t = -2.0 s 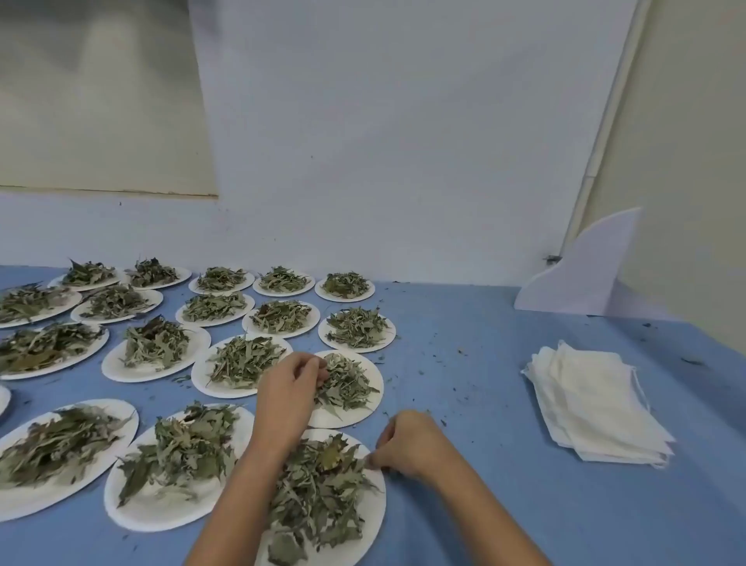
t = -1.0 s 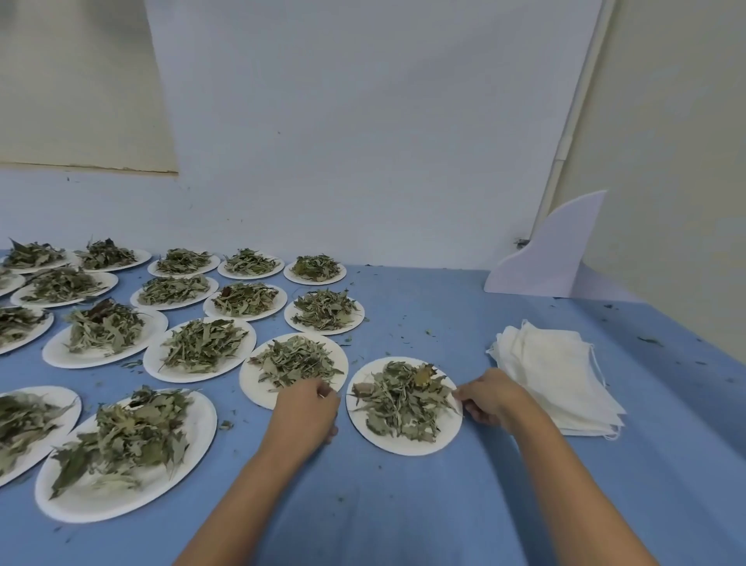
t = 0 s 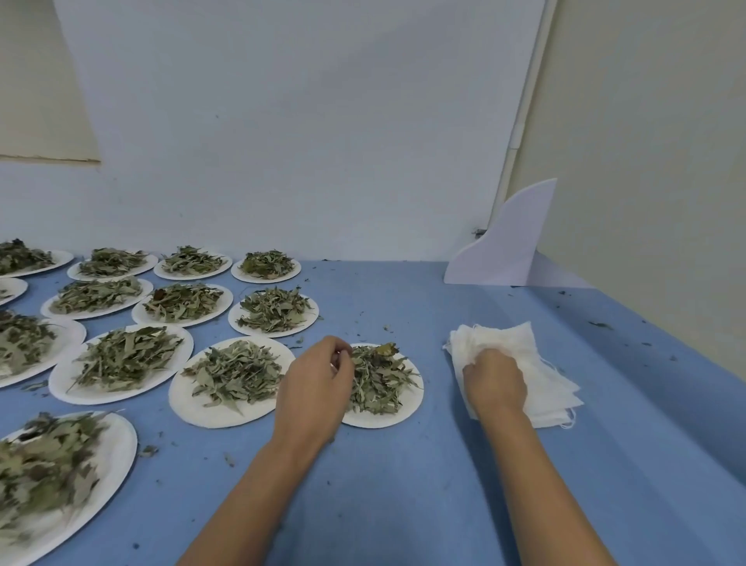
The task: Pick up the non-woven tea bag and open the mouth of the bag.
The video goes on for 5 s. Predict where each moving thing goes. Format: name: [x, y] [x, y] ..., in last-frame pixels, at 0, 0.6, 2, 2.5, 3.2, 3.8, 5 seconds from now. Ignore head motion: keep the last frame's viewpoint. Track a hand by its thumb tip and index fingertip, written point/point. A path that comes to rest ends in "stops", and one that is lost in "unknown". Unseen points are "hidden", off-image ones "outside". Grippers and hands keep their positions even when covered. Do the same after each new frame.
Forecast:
white non-woven tea bag: [504, 356] [410, 302] [384, 294] [391, 294] [386, 306] [364, 276] [352, 300]
stack of white tea bags: [525, 380] [525, 380] [507, 379] [510, 377] [521, 374] stops
left hand: [342, 347]/[354, 350] [330, 300]/[351, 314] [340, 300]/[345, 301] [348, 301]/[353, 298] [338, 314]/[339, 304] [388, 292]/[362, 254] [369, 347]/[354, 289]
right hand: [481, 363]/[481, 366] [391, 327]/[372, 316] [451, 364]/[451, 347] [504, 354]/[511, 339] [434, 361]/[436, 376] [439, 347]/[428, 351] [441, 347]/[429, 337]

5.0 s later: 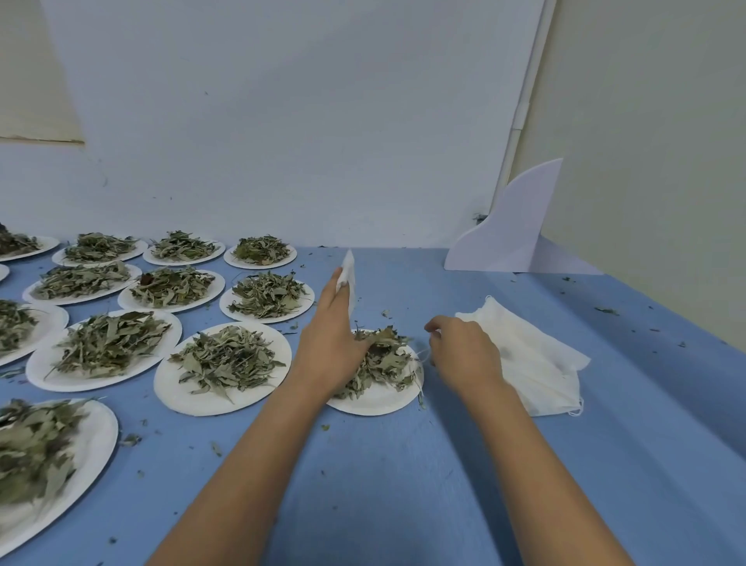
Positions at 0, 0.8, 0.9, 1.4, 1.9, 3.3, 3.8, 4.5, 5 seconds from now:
white non-woven tea bag: [347, 280] [349, 270] [348, 264] [322, 258] [321, 272] [316, 273] [319, 272] [327, 278] [326, 271]
left hand: [367, 332]/[350, 271] [332, 289]/[339, 256] [328, 287]/[338, 250] [307, 271]/[304, 229] [321, 280]/[309, 254] [329, 273]/[289, 259] [298, 275]/[297, 272] [300, 267]/[300, 283] [313, 292]/[292, 259]
right hand: [442, 332]/[430, 322] [399, 294]/[382, 289] [352, 286]/[342, 274] [315, 290]/[300, 274] [324, 289]/[336, 290] [346, 276]/[346, 274] [350, 274]/[345, 270] [331, 276]/[336, 285] [318, 298]/[318, 293]

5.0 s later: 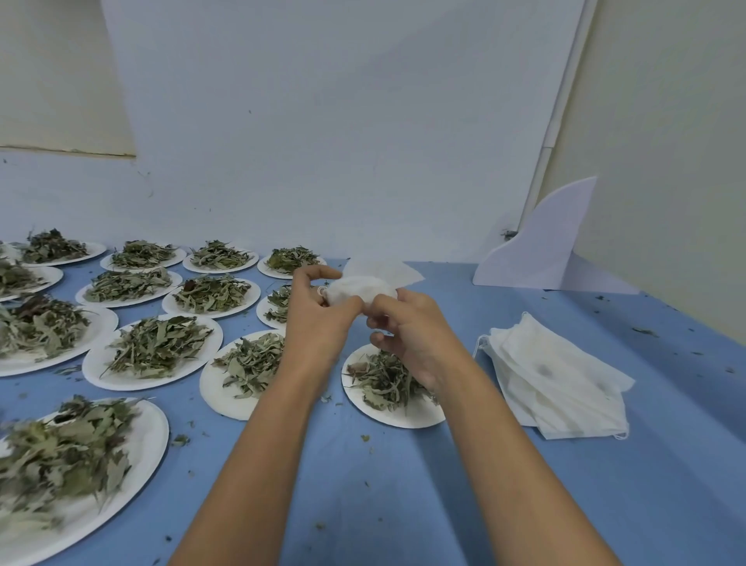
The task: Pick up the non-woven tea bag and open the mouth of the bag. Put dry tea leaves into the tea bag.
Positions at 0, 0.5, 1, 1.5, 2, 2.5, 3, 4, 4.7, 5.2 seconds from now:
white non-woven tea bag: [372, 282] [367, 280] [374, 285] [355, 309] [356, 298] [366, 302] [355, 291] [358, 298] [364, 303] [364, 305]
left hand: [358, 302]/[340, 270] [359, 297]/[357, 284] [358, 297]/[357, 283] [329, 313]/[332, 298] [325, 306]/[325, 295] [360, 298]/[361, 296] [326, 287]/[332, 279] [332, 293]/[336, 288] [337, 297]/[340, 293] [338, 300]/[343, 295]
right hand: [363, 309]/[364, 303] [373, 296]/[377, 282] [387, 290]/[380, 292] [350, 318]/[367, 277] [379, 329]/[356, 322] [365, 321]/[377, 306] [396, 296]/[394, 281] [362, 376]/[370, 361] [379, 363]/[381, 362] [359, 362]/[371, 368]

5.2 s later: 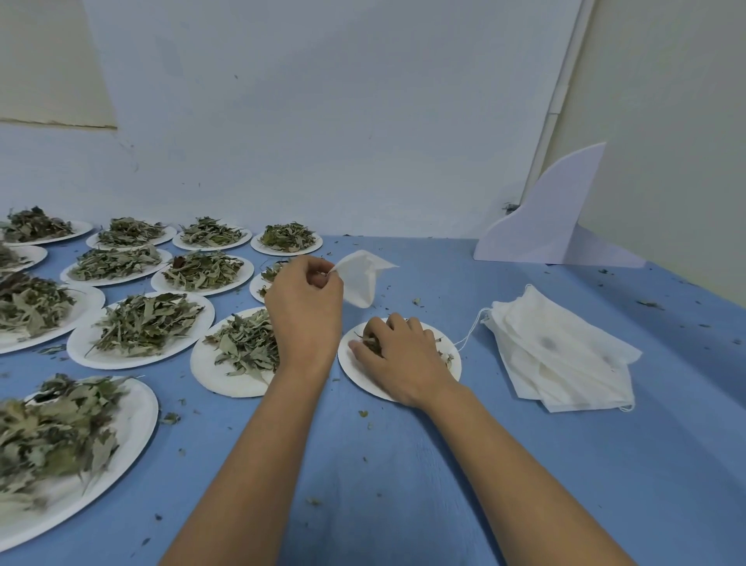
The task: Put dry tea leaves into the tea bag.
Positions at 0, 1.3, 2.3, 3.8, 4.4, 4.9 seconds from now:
bunch of dry tea leaves: [382, 347] [380, 343] [394, 326] [405, 321] [395, 324] [394, 324]
left hand: [333, 272]/[337, 266] [331, 273]/[333, 271] [343, 274]/[346, 274] [404, 299]/[389, 285] [409, 304]/[385, 286] [398, 307]/[377, 291]
right hand: [356, 337]/[369, 344] [356, 336]/[370, 289] [395, 318]/[386, 304] [414, 304]/[402, 273] [420, 268]/[423, 258] [424, 288]/[413, 272]

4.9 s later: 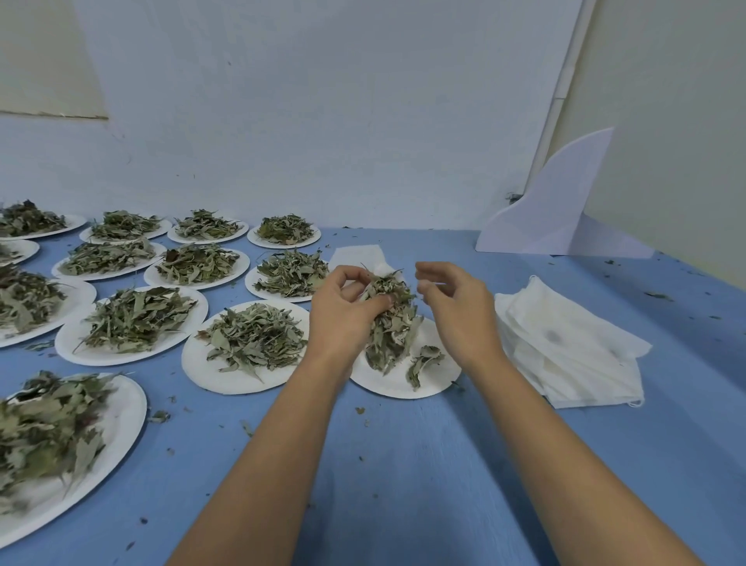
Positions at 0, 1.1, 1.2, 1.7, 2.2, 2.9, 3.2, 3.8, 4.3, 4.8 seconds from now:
white non-woven tea bag: [357, 260] [411, 285] [401, 278] [409, 279] [399, 279] [406, 283] [413, 287] [409, 282] [394, 289] [408, 279]
bunch of dry tea leaves: [390, 317] [384, 304] [388, 299] [407, 304] [390, 305] [393, 301] [405, 302] [386, 294] [379, 285] [379, 285]
left hand: [396, 300]/[374, 283] [369, 290]/[365, 290] [379, 282]/[371, 285] [416, 315]/[409, 285] [384, 295]/[366, 295] [374, 283]/[372, 282] [396, 295]/[394, 287] [377, 300]/[367, 292] [358, 294]/[362, 284] [378, 285]/[364, 285]
right hand: [424, 279]/[412, 263] [397, 299]/[391, 298] [401, 289]/[394, 289] [420, 288]/[412, 288] [402, 288]/[398, 293] [406, 297]/[398, 297] [411, 297]/[410, 300] [404, 289]/[397, 293] [390, 297]/[385, 302] [386, 284]/[390, 291]

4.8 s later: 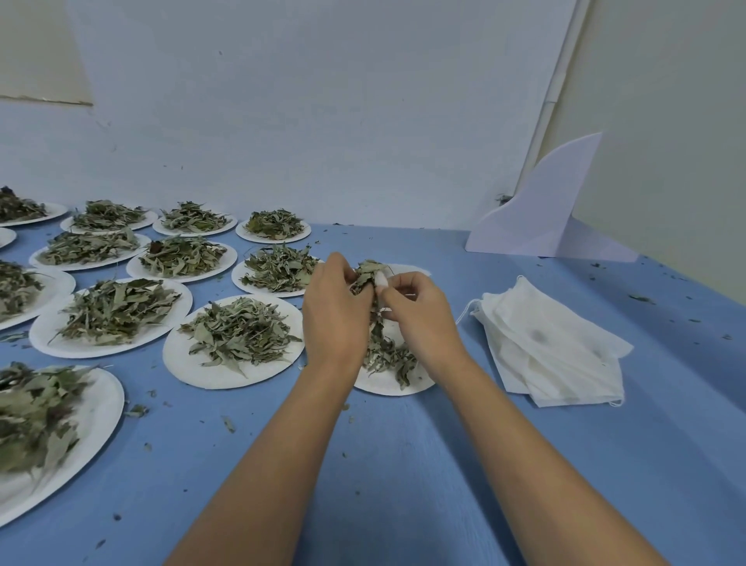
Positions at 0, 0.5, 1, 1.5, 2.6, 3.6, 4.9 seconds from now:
white non-woven tea bag: [396, 275] [388, 262] [391, 264] [379, 275] [348, 284] [366, 283] [345, 266]
bunch of dry tea leaves: [367, 281] [381, 291] [387, 298] [373, 294] [341, 285] [367, 284] [341, 264]
left hand: [366, 281]/[352, 280] [378, 251]/[360, 281] [393, 289]/[376, 263] [357, 281]/[362, 264] [349, 292]/[358, 268] [360, 273]/[359, 257] [324, 252]/[322, 242]
right hand: [374, 280]/[378, 287] [390, 280]/[394, 287] [402, 282]/[393, 277] [378, 285]/[376, 287] [360, 289]/[360, 296] [387, 272]/[385, 271] [374, 334]/[377, 304]

